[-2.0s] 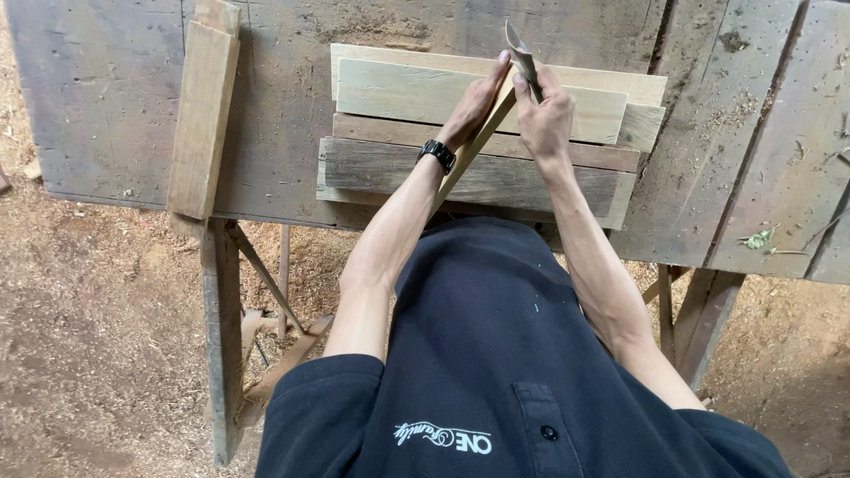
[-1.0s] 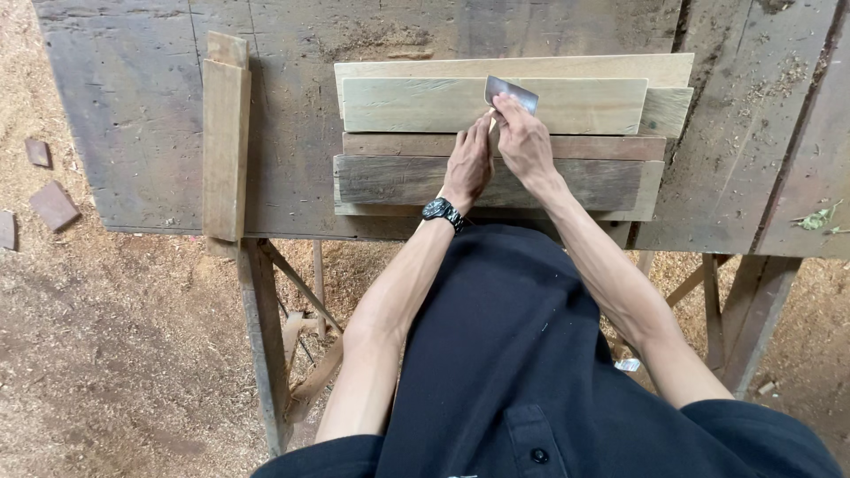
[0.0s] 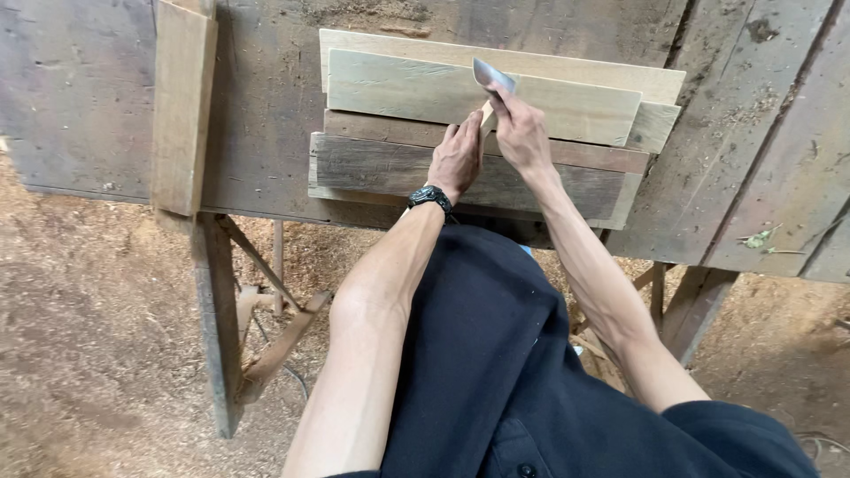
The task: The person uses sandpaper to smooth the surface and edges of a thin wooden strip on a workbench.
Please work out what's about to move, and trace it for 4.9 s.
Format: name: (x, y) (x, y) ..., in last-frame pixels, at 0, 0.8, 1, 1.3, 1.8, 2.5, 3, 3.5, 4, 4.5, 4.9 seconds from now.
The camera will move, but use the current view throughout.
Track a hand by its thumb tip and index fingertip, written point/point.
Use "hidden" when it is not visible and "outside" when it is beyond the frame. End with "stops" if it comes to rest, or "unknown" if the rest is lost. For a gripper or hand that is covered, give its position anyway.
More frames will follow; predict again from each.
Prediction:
thin pale wooden strip: (486, 119) (485, 119) (486, 111) (410, 207) (411, 211) (483, 130) (481, 132) (479, 129) stops
folded piece of sandpaper: (494, 80) (501, 89) (500, 76) (498, 81) (497, 72) (502, 97) (498, 90) (494, 90) (495, 99) stops
right hand: (498, 105)/(492, 88) (498, 111)/(495, 91) (497, 107)/(497, 87) (496, 112)/(497, 92) (497, 98)/(497, 80) (502, 127)/(496, 106) (494, 119)/(492, 99) (493, 115)/(488, 96) (494, 123)/(489, 103) stops

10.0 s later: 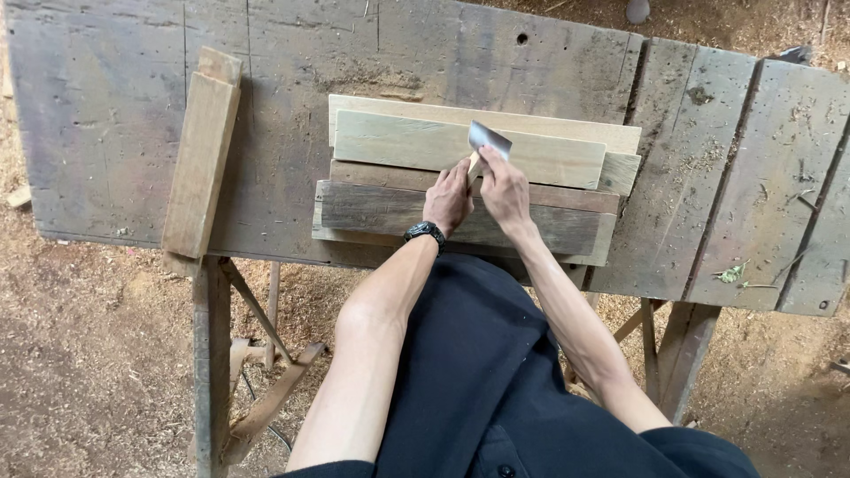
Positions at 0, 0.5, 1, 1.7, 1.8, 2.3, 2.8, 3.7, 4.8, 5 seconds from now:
folded piece of sandpaper: (489, 141) (488, 141) (486, 134) (484, 140) (484, 136) (479, 140) (480, 130) (473, 130) (494, 134) (494, 141)
right hand: (483, 161)/(482, 148) (483, 163)/(482, 148) (480, 152)/(481, 140) (479, 167)/(476, 149) (479, 160)/(477, 144) (477, 169)/(473, 147) (472, 153)/(472, 134) (479, 141)/(476, 138) (488, 150)/(483, 136) (485, 166)/(480, 151)

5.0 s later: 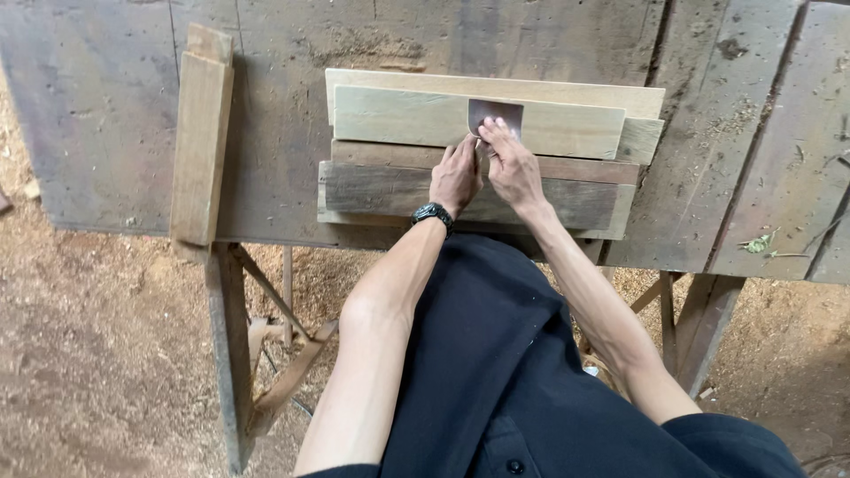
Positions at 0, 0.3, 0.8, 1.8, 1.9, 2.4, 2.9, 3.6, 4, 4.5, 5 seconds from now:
folded piece of sandpaper: (495, 117) (494, 116) (491, 107) (498, 117) (495, 103) (493, 109) (492, 103) (496, 105) (493, 100) (494, 98) (495, 106)
right hand: (486, 144)/(481, 128) (487, 141)/(482, 126) (489, 125)/(483, 112) (499, 145)/(489, 128) (494, 125)/(488, 112) (496, 137)/(483, 118) (490, 126)/(487, 109) (499, 132)/(489, 117) (496, 126)/(486, 111) (495, 123)/(491, 108) (499, 132)/(492, 114)

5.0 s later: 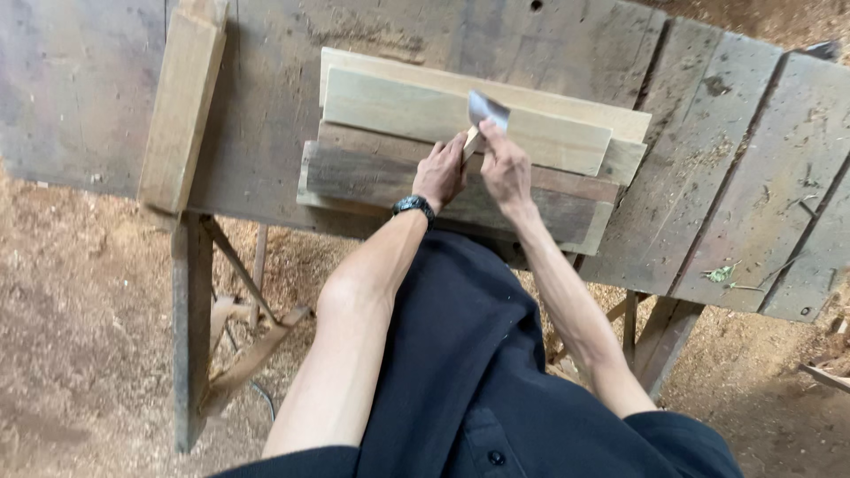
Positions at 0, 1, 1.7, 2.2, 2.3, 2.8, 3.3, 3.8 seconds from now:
folded piece of sandpaper: (487, 112) (505, 113) (506, 109) (505, 114) (505, 105) (503, 105) stops
right hand: (488, 138)/(484, 119) (498, 134)/(499, 140) (494, 126)/(494, 132) (488, 132)/(490, 139) (495, 118)/(495, 127) (491, 120)/(492, 131) (489, 125)/(489, 133) (502, 93)/(497, 113)

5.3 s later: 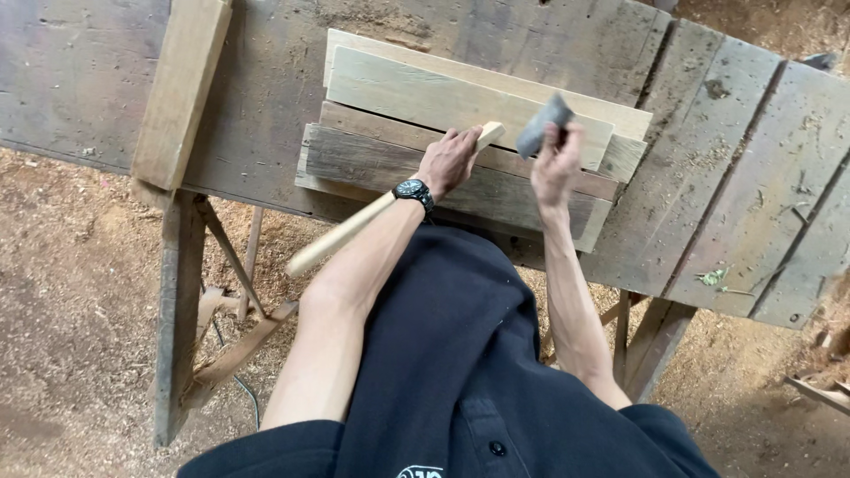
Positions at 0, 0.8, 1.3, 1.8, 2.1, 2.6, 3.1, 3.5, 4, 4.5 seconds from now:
thin pale wooden strip: (382, 204) (366, 170) (366, 172) (368, 172) (368, 172) (365, 170) stops
folded piece of sandpaper: (543, 125) (510, 142) (509, 127) (512, 135) (508, 140) (510, 125) (506, 134) (503, 126) (498, 122) (500, 130)
left hand: (475, 147)/(477, 130) (480, 156)/(469, 152) (482, 156)/(470, 151) (485, 158)/(476, 144) (485, 158)/(478, 141) (483, 152)/(470, 146) (479, 151)/(476, 138) (478, 144)/(466, 140) (469, 151)/(468, 134) (483, 152)/(471, 142)
right hand: (554, 130)/(551, 129) (517, 172)/(487, 151) (505, 160)/(485, 134) (504, 155)/(492, 136) (499, 159)/(489, 142) (493, 137)/(487, 126) (488, 148)/(483, 134) (482, 134)/(481, 120) (477, 122)/(474, 116) (486, 130)/(485, 123)

